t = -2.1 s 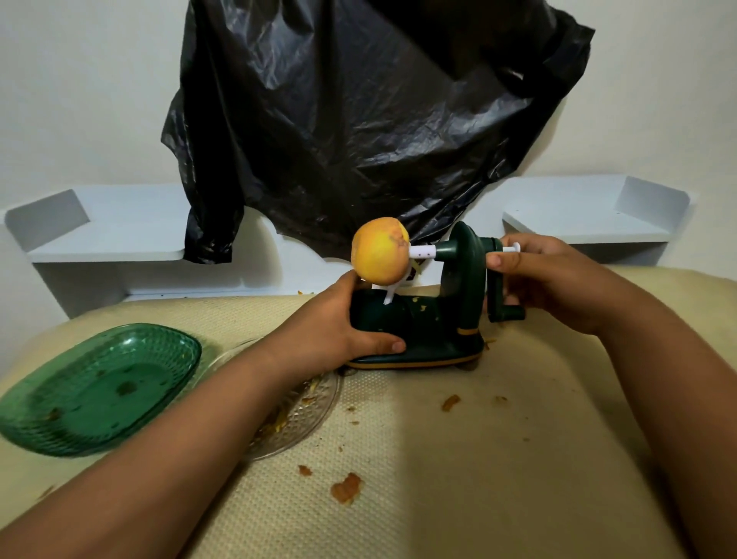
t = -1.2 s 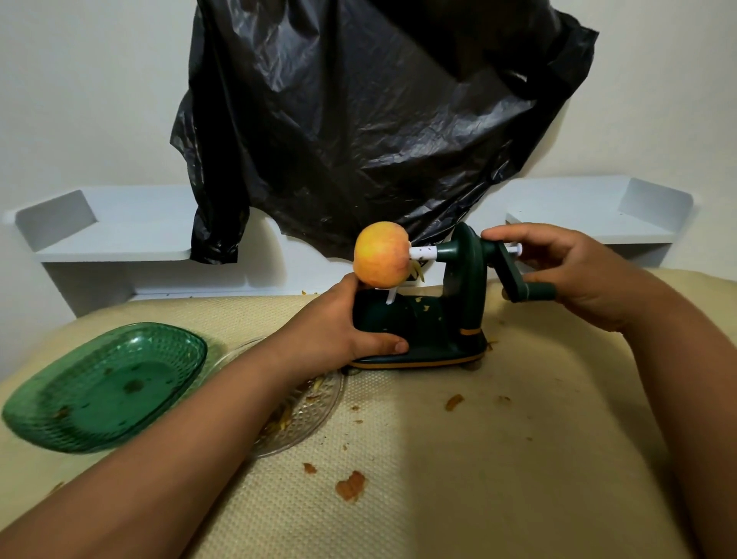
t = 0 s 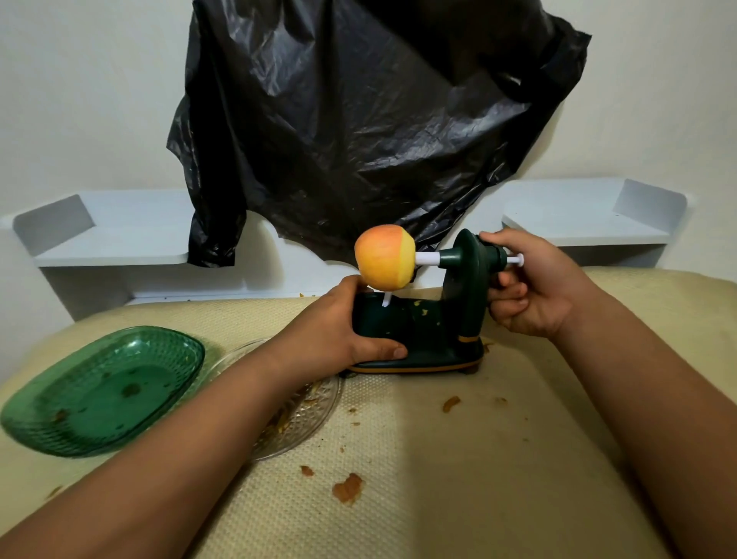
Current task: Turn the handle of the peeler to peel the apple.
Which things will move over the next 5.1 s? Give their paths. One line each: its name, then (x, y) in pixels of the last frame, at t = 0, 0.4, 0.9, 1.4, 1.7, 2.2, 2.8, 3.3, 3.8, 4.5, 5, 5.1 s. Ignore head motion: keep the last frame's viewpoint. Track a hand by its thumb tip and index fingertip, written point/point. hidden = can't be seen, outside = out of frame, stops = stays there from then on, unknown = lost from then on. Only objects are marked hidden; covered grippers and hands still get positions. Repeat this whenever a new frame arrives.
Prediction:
dark green peeler crank handle: (495, 258) (487, 232) (483, 239) (488, 252) (491, 260) (496, 281) (508, 277) (505, 279) (505, 279) (507, 283) (510, 279) (511, 270)
right hand: (480, 237)/(481, 260) (496, 219)/(501, 213) (502, 225)/(479, 232) (506, 221)/(480, 244) (503, 218)/(484, 256) (491, 215)/(481, 262) (515, 235)/(477, 260) (559, 197)/(574, 241) (562, 201)/(563, 245) (488, 291)/(466, 230) (495, 294)/(477, 241) (497, 289)/(479, 240)

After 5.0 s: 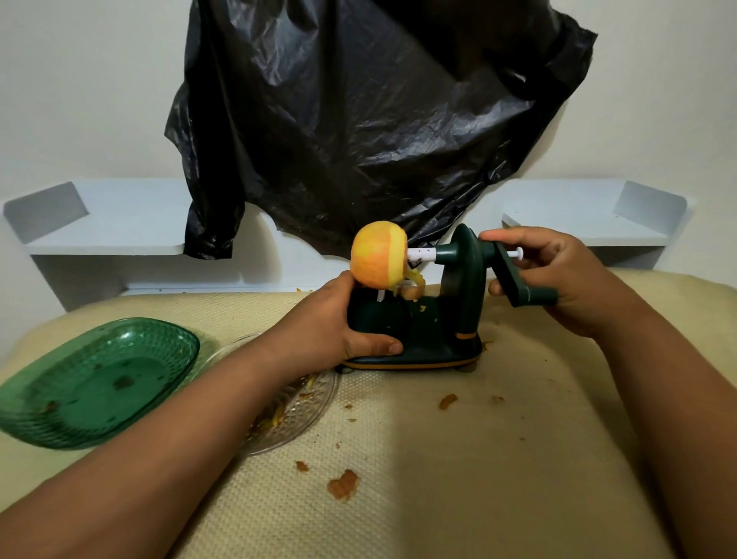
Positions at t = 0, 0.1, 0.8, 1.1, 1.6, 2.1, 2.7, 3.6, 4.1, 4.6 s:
dark green peeler crank handle: (510, 278) (511, 269) (500, 213) (499, 209) (498, 214) (500, 218) (494, 224) (491, 274) (497, 293) (514, 265)
left hand: (401, 344)/(384, 279) (401, 344)/(383, 279) (402, 343)/(384, 282) (403, 342)/(383, 282) (402, 342)/(384, 283) (402, 342)/(383, 282) (400, 340)/(379, 291) stops
right hand: (495, 292)/(477, 239) (497, 287)/(480, 238) (493, 225)/(488, 257) (496, 227)/(514, 197) (528, 213)/(513, 174) (527, 199)/(517, 172) (517, 201)/(505, 180) (499, 289)/(481, 281) (513, 326)/(512, 327) (551, 275)/(545, 271)

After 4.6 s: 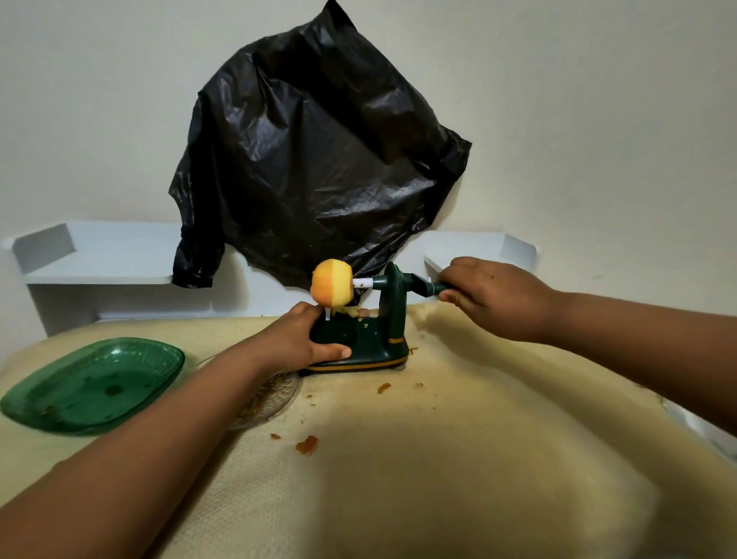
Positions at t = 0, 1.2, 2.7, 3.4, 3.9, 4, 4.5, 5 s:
dark green peeler crank handle: (420, 286) (413, 257) (415, 267) (418, 284) (419, 290) (418, 291) (417, 307) (417, 311)
left hand: (348, 348)/(334, 312) (347, 346)/(333, 313) (342, 346)/(331, 290) stops
right hand: (439, 290)/(439, 289) (420, 239)/(419, 236) (420, 253)/(420, 254) (421, 282)/(410, 279) (412, 297)/(413, 289) (411, 307)/(412, 304) (413, 330)/(420, 326) (417, 331)/(436, 337)

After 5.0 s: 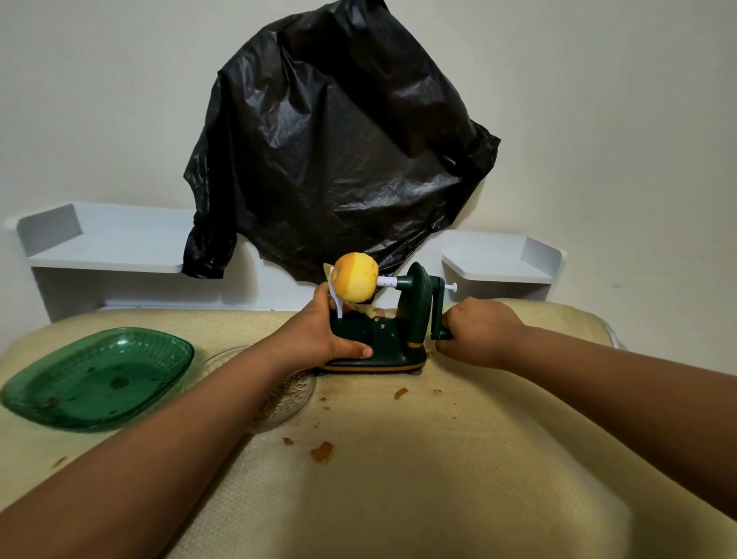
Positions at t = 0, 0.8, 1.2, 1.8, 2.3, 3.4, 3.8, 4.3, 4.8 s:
dark green peeler crank handle: (438, 313) (448, 285) (449, 272) (443, 255) (437, 255) (436, 281) (436, 285) (433, 305) (440, 309)
left hand: (371, 351)/(344, 283) (369, 348)/(340, 283) (368, 349)/(337, 281) (369, 346)/(338, 280) (372, 344)/(343, 278) (373, 343)/(344, 319) (372, 344)/(341, 324) stops
right hand: (436, 334)/(457, 342) (458, 283)/(476, 291) (461, 253)/(482, 265) (451, 227)/(470, 241) (444, 239)/(455, 246) (415, 285)/(424, 278) (430, 295)/(436, 307) (427, 325)/(442, 337) (447, 322)/(461, 335)

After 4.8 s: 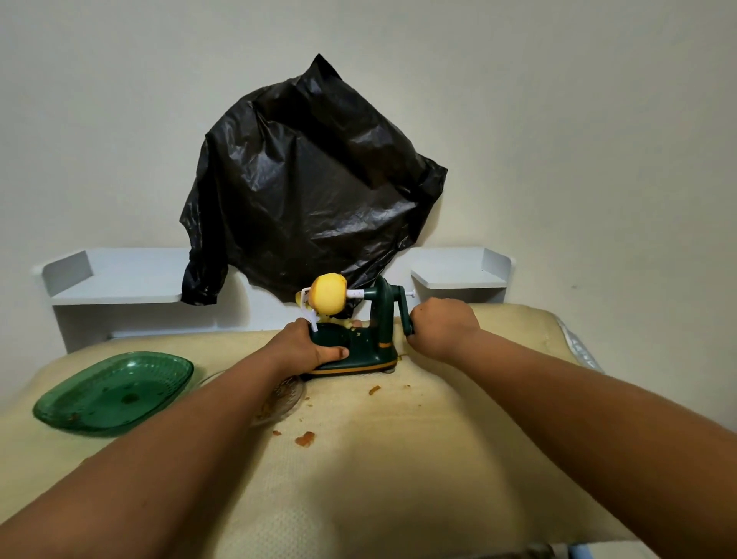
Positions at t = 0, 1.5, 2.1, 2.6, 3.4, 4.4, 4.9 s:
dark green peeler crank handle: (404, 313) (399, 273) (395, 275) (397, 284) (401, 293) (401, 308) (406, 305)
right hand: (412, 324)/(424, 334) (394, 245)/(394, 242) (390, 258)/(394, 264) (390, 265)/(393, 270) (385, 295)/(391, 293) (404, 328)/(412, 337) (416, 318)/(430, 323)

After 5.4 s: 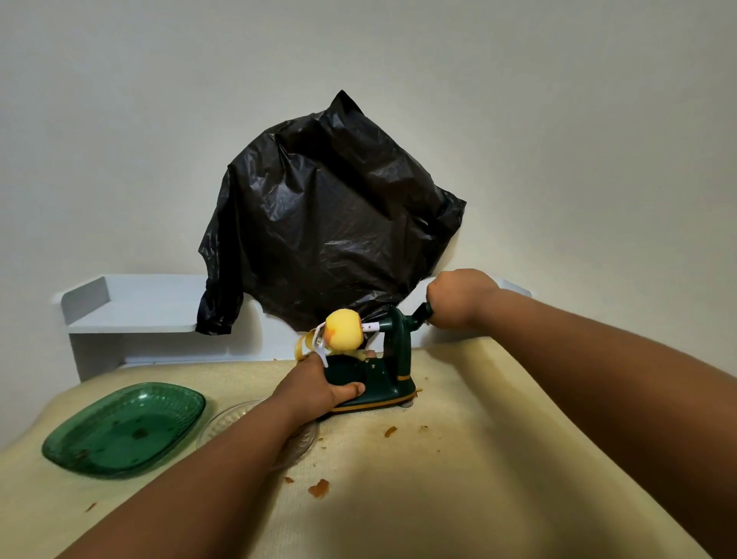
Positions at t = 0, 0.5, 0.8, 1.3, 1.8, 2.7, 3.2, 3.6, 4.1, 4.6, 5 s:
dark green peeler crank handle: (420, 315) (418, 300) (415, 305) (418, 325) (419, 331) (422, 317) (415, 305) (417, 325) (422, 349) (423, 314) (415, 308)
right hand: (429, 307)/(448, 310) (422, 282)/(431, 289) (417, 287)/(425, 293) (412, 319)/(414, 320) (402, 355)/(400, 344) (436, 311)/(444, 300) (416, 284)/(418, 279) (405, 324)/(411, 321) (418, 366)/(432, 369) (439, 301)/(451, 310) (410, 285)/(417, 290)

